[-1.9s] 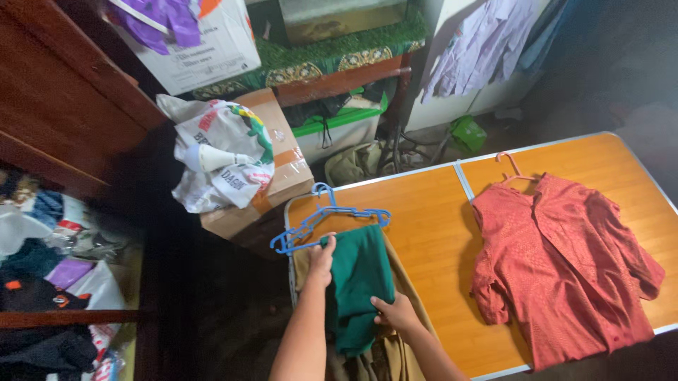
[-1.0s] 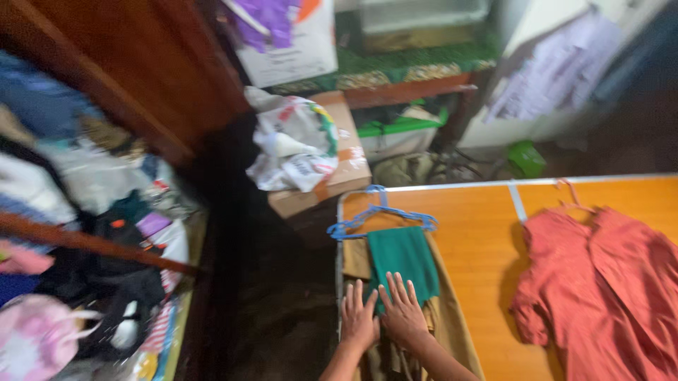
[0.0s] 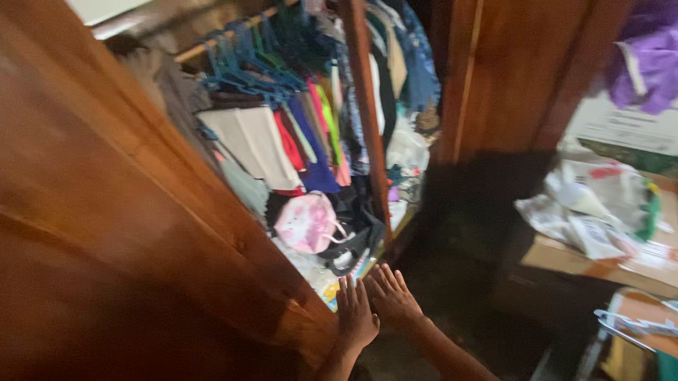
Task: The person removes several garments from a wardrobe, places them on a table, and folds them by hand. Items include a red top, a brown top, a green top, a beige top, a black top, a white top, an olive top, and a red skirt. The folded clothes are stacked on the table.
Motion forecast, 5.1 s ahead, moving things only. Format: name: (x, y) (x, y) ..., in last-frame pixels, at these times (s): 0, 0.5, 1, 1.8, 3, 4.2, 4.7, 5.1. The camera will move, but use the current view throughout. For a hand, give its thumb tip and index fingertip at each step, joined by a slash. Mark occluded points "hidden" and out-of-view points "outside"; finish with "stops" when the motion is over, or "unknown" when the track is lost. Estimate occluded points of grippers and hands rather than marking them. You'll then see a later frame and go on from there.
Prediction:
beige and grey pleated garment bundle: (169, 95) (169, 95) (169, 95) (181, 107) (286, 113) (374, 223) (389, 266) (446, 295)
left hand: (376, 316)/(356, 279) (347, 263)/(321, 239) (311, 208)/(279, 194) (272, 172)/(232, 165) (249, 159)/(254, 157) (357, 216)/(360, 213) (380, 243)/(391, 243) (443, 256)/(457, 264)
right hand: (375, 311)/(369, 281) (341, 262)/(330, 242) (288, 181)/(282, 175) (152, 155)/(182, 103) (310, 153)/(294, 153) (393, 247)/(375, 253) (406, 288)/(391, 289) (452, 322)/(443, 306)

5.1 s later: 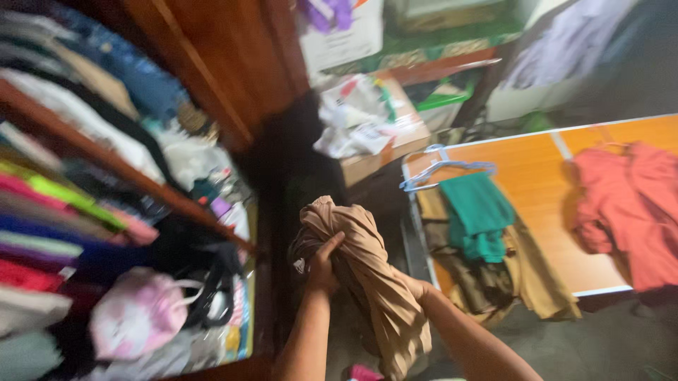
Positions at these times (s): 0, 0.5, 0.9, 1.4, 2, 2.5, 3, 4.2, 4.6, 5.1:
beige and grey pleated garment bundle: (366, 270) (471, 233) (527, 211) (533, 213) (533, 205) (554, 180) (535, 155) (531, 147) (541, 147) (542, 162)
left hand: (337, 232)/(350, 227) (458, 181)/(467, 178) (517, 150)/(528, 151) (547, 172)/(532, 177) (521, 160)/(544, 169) (556, 125)/(554, 134) (540, 137)/(517, 138) (541, 153)/(532, 132) (542, 157)/(531, 137) (557, 170)/(536, 148)
right hand: (379, 273)/(364, 265) (482, 251)/(463, 247) (542, 228)/(526, 227) (558, 200)/(537, 199) (555, 194)/(535, 193) (578, 185)/(567, 183) (553, 184)/(562, 178) (564, 210)/(561, 209) (575, 205)/(556, 202) (563, 198)/(569, 168)

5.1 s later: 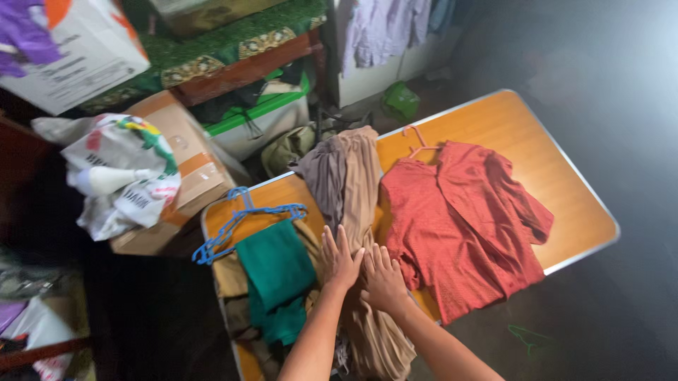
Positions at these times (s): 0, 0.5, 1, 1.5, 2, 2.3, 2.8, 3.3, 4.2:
left hand: (363, 250)/(338, 226) (317, 318)/(298, 293) outside outside outside outside outside outside outside
right hand: (364, 294)/(370, 252) (326, 328)/(310, 291) outside outside outside outside outside outside outside

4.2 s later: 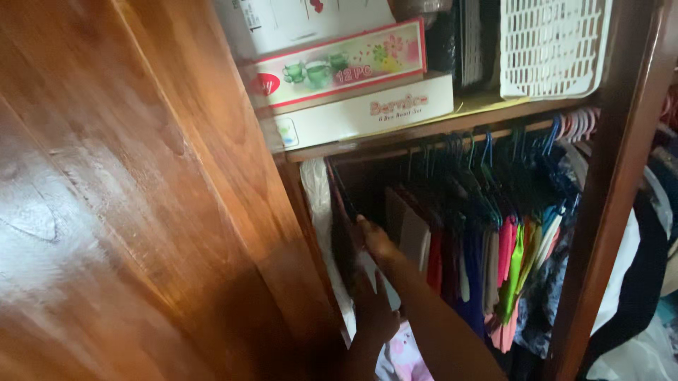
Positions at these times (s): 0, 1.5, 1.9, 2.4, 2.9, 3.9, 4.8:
black garment on blue hanger: (366, 235) (390, 256) (387, 271) (414, 336) (416, 342) outside outside
left hand: (399, 309)/(372, 269) (392, 279)/(377, 248) (377, 272)/(383, 260) (414, 329)/(415, 317) outside outside outside
right hand: (361, 216)/(355, 234) (397, 226)/(390, 240) (413, 283)/(410, 297) (417, 359)/(410, 367) outside/(436, 372) outside outside

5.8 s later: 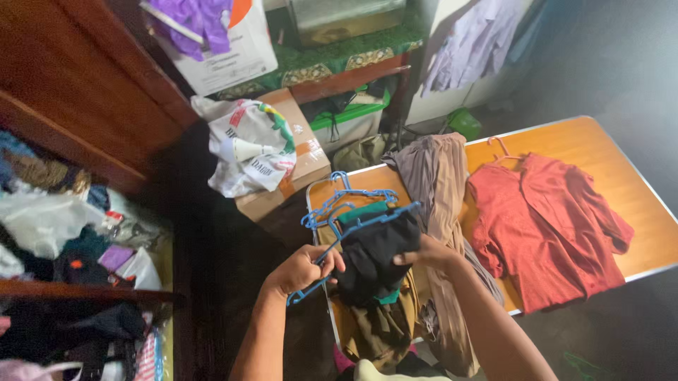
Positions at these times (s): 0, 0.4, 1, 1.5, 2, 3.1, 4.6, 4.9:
black garment on blue hanger: (376, 254) (382, 243) (378, 240) (373, 246) (378, 233) (401, 236) stops
left hand: (334, 264)/(332, 275) (343, 246)/(341, 258) (334, 223)/(333, 221) (349, 210)/(348, 206) (340, 185)/(340, 178) (357, 218)/(343, 196) (328, 346)/(294, 326) outside
right hand: (399, 263)/(397, 234) (396, 250)/(396, 218) (393, 250)/(386, 251) (383, 252)/(400, 243) (398, 232)/(404, 229) (370, 259)/(373, 227) (327, 349)/(297, 319) outside/(223, 372)

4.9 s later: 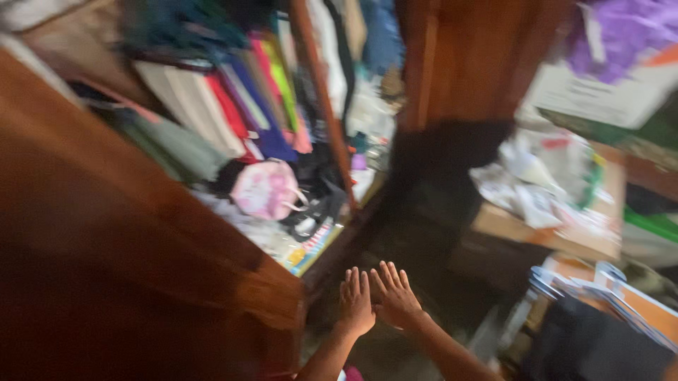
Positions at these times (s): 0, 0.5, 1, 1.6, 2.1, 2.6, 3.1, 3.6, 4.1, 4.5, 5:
pale grey-green garment on pink hanger: (182, 146) (182, 146) (182, 146) (192, 138) (181, 146) (178, 137) (181, 122) (275, 177) (309, 198) (323, 250) (346, 267)
left hand: (373, 306)/(363, 271) (305, 256)/(282, 230) (281, 197)/(259, 175) (234, 171)/(197, 166) (228, 163)/(190, 168) (224, 162)/(186, 164) (225, 173)/(194, 159) (276, 197)/(259, 189) (304, 205)/(287, 185) (336, 244)/(340, 225) (368, 272)/(370, 258)
right hand: (371, 308)/(373, 270) (308, 257)/(298, 236) (262, 187)/(251, 176) (182, 151)/(185, 131) (157, 146)/(159, 148) (145, 126)/(145, 133) (207, 141)/(219, 154) (292, 171)/(293, 182) (338, 196)/(338, 199) (354, 234)/(355, 238) (387, 260)/(384, 267)

